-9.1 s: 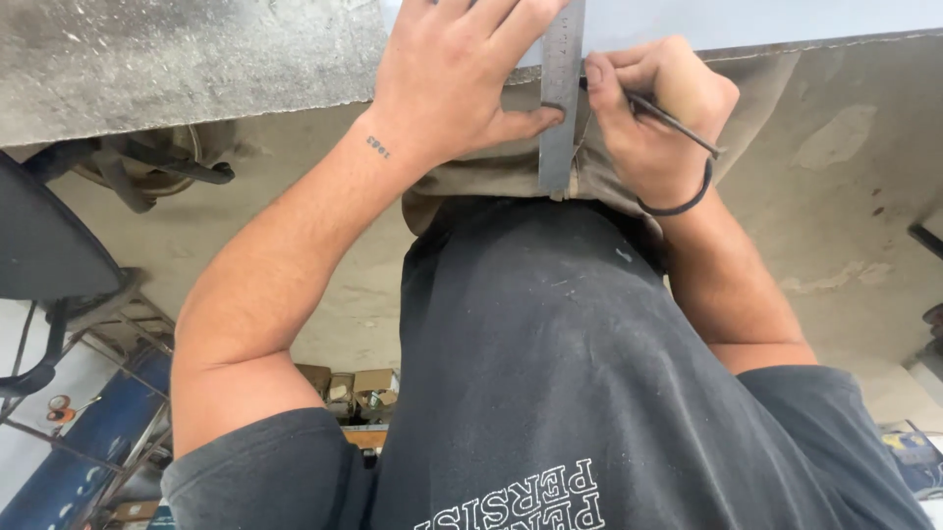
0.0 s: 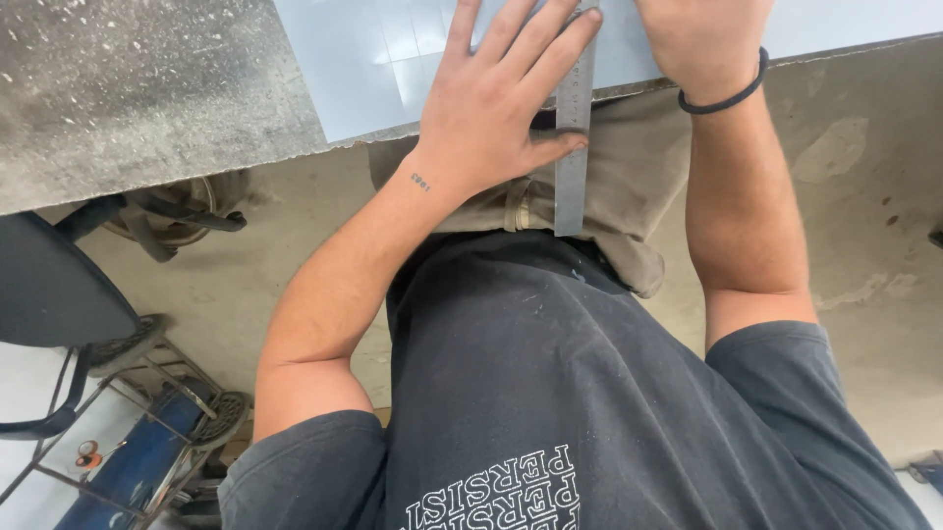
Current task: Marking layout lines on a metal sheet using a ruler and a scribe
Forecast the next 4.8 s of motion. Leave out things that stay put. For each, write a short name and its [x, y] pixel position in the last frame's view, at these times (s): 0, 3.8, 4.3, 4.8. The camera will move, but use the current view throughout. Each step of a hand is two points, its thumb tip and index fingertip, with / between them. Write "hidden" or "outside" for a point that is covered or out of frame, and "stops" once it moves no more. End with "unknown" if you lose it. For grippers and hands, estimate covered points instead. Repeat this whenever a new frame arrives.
steel ruler: [575, 100] [543, 113] [558, 104] [605, 96]
left hand: [583, 141]/[590, 18] [564, 149]/[533, 56] [593, 147]/[551, 53] [629, 135]/[600, 46]
right hand: [732, 22]/[730, 57] [592, 66]/[607, 99] unknown

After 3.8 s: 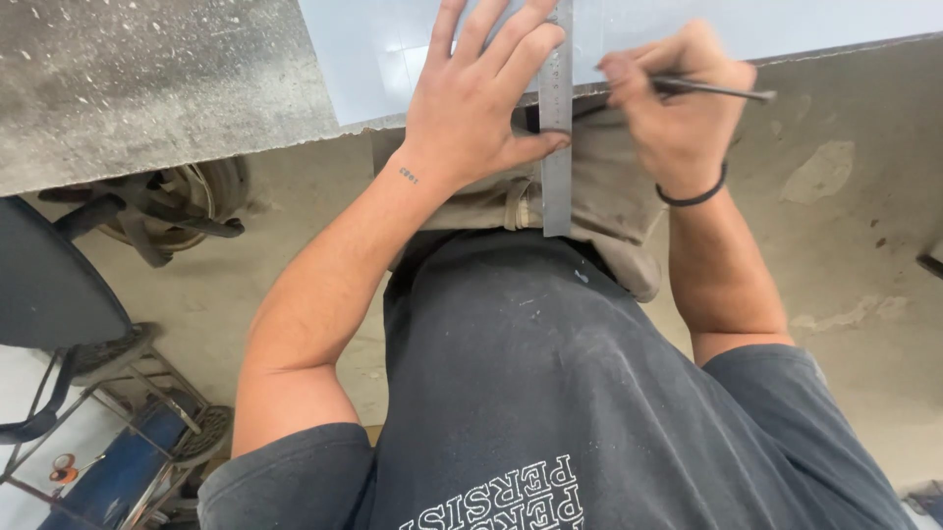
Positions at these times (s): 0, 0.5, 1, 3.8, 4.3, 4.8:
steel ruler: [556, 100] [571, 89] [616, 85] [622, 94] [631, 93] [636, 96]
left hand: [575, 137]/[548, 41] [604, 132]/[565, 41] [638, 126]/[613, 35] [642, 132]/[621, 50] [642, 127]/[626, 50] [641, 128]/[633, 44]

